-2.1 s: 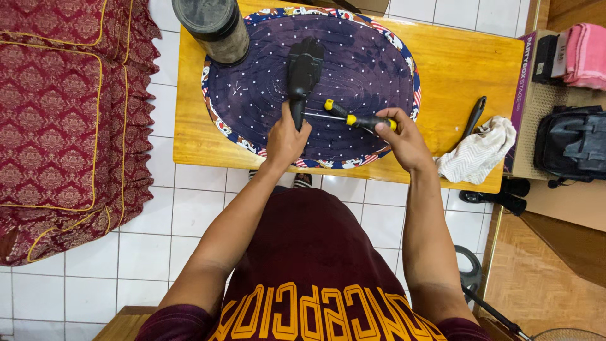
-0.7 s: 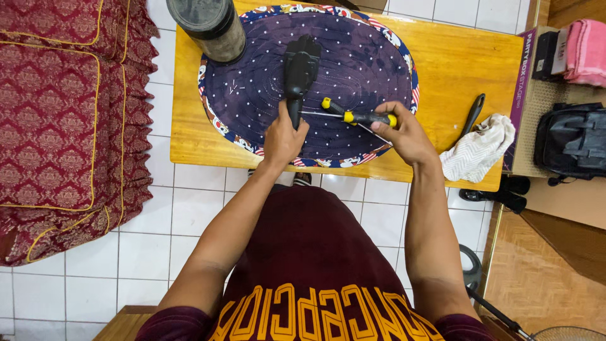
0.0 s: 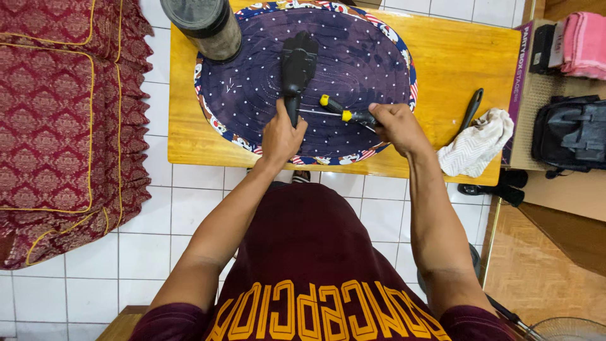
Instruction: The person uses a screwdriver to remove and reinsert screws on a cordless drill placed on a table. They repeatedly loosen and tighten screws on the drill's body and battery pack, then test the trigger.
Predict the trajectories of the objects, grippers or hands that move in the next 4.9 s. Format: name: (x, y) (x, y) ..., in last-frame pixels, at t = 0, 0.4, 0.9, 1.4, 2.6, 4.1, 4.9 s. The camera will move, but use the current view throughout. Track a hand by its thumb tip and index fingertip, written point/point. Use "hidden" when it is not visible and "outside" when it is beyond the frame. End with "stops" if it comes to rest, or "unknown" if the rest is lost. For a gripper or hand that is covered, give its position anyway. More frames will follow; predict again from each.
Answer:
black cordless drill: (296, 75) (292, 75) (288, 80) (269, 78) (288, 62) stops
large black and yellow screwdriver: (356, 117) (361, 114) (432, 110) (408, 100) (397, 105) (401, 110) (391, 80)
left hand: (301, 119)/(284, 100) (297, 115)/(285, 103) (281, 106)/(290, 105) (272, 116)/(259, 124) (244, 75)/(244, 66) (235, 79)/(231, 81) (184, 86)/(186, 89)
right hand: (372, 106)/(375, 125) (381, 107)/(381, 121) (458, 114)/(456, 108) (438, 101)/(432, 100) (424, 106)/(422, 105) (428, 111)/(419, 108) (420, 72)/(410, 71)

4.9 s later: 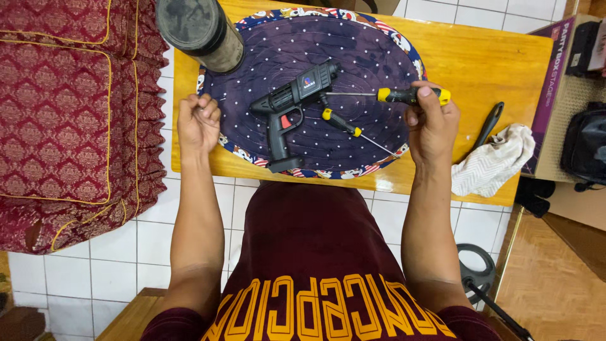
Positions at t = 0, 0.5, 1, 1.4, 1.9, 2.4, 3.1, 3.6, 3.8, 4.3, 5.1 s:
large black and yellow screwdriver: (396, 96) (387, 96) (362, 106) (366, 99) (381, 88) (387, 76) (383, 40) (373, 53) (368, 53) (363, 51) (339, 56)
left hand: (194, 96)/(196, 99) (225, 94)/(220, 94) (272, 77)/(276, 98) (285, 74)/(289, 96) (297, 70)/(301, 94) (311, 71)/(310, 94) (312, 39)/(319, 42) (308, 99)/(290, 71) stops
right hand: (426, 89)/(417, 86) (418, 94)/(410, 91) (394, 103)/(383, 101) (397, 96)/(388, 93) (411, 81)/(400, 82) (404, 80)/(421, 62) (397, 42)/(423, 22) (383, 52)/(404, 36) (373, 54)/(392, 33) (364, 55)/(380, 33) (336, 68)/(335, 40)

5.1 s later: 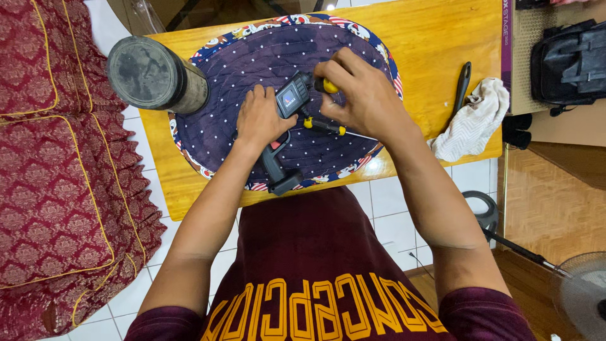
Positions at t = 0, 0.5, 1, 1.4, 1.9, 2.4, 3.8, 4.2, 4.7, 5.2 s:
large black and yellow screwdriver: (325, 85) (333, 75) (329, 78) (325, 77) (322, 75) (322, 78) (320, 76) (317, 79) (316, 78) (317, 73)
right hand: (325, 96)/(319, 72) (317, 83)/(340, 62) (316, 83)/(330, 57) (327, 84)/(336, 64) (335, 87)/(319, 61) (326, 89)/(314, 51) (334, 99)/(307, 73) (306, 82)/(329, 55) (311, 86)/(317, 63) (330, 98)/(288, 69)

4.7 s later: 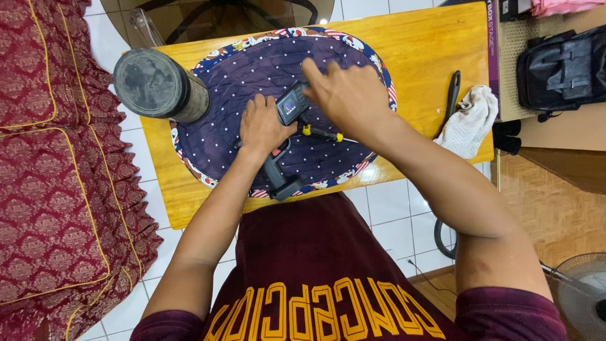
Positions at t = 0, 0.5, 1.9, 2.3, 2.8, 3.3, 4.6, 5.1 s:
large black and yellow screwdriver: (315, 85) (317, 80) (317, 84) (317, 84) (319, 82) (321, 81) (322, 85) (332, 82)
left hand: (294, 126)/(272, 106) (295, 127)/(272, 105) (295, 126)/(273, 106) (296, 126)/(273, 106) (297, 127)/(274, 106) (297, 127)/(275, 107) (256, 108)/(262, 99) (257, 107)/(270, 108)
right hand: (311, 92)/(317, 71) (330, 103)/(290, 77) (323, 98)/(300, 71) (306, 88)/(313, 57) (318, 98)/(308, 76) (335, 103)/(315, 82) (308, 88)/(322, 73) (333, 76)/(348, 63)

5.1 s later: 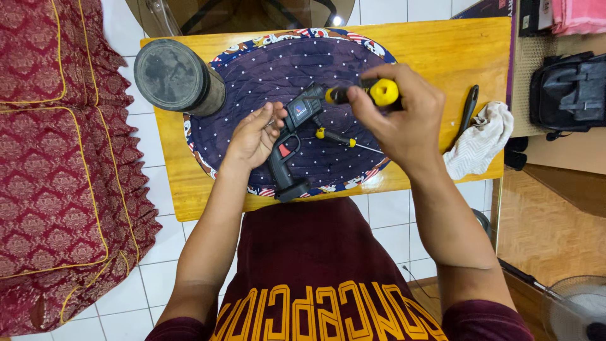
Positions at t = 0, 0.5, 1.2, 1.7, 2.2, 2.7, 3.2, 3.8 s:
large black and yellow screwdriver: (350, 95) (341, 110) (336, 115) (350, 111) (357, 109) (360, 110) (356, 115) (329, 120)
small silver screws: (272, 124) (279, 128) (281, 123) (283, 124) (285, 125) hidden hidden hidden
left hand: (267, 105)/(280, 107) (275, 105)/(289, 113) (275, 103)/(289, 108) (284, 110)/(292, 109) (283, 113)/(293, 112) (287, 108)/(297, 115) (280, 105)/(286, 115) (279, 105)/(284, 110)
right hand: (353, 89)/(369, 77) (344, 104)/(357, 94) (333, 123)/(344, 102) (351, 115)/(364, 98) (365, 108)/(381, 95) (372, 109)/(384, 97) (368, 120)/(381, 106) (328, 129)/(345, 112)

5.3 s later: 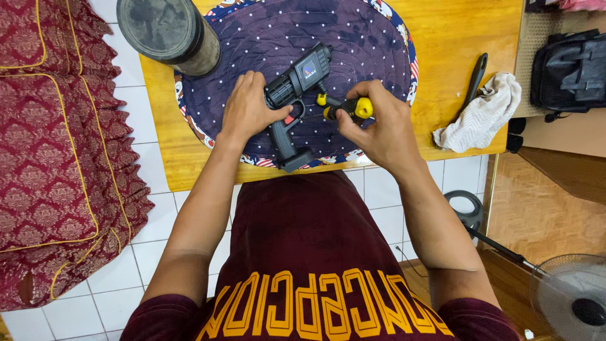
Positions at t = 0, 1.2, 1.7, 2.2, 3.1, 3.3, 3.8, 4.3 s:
black cordless drill: (288, 95) (286, 94) (283, 94) (285, 93) (281, 95) (268, 91) (252, 80) (250, 64)
large black and yellow screwdriver: (343, 111) (315, 126) (304, 117) hidden hidden hidden (293, 81) hidden
left hand: (288, 110)/(262, 89) (287, 109)/(261, 87) (288, 108)/(262, 85) (291, 106)/(265, 82) (278, 99)/(246, 76) (259, 97)/(237, 100) (270, 109)/(250, 99) (263, 100)/(242, 90)
right hand: (339, 113)/(354, 96) (306, 141)/(312, 115) (303, 128)/(301, 100) (295, 126)/(308, 100) (316, 140)/(292, 112) (303, 109)/(289, 87) (312, 107)/(275, 91) (273, 103)/(276, 74)

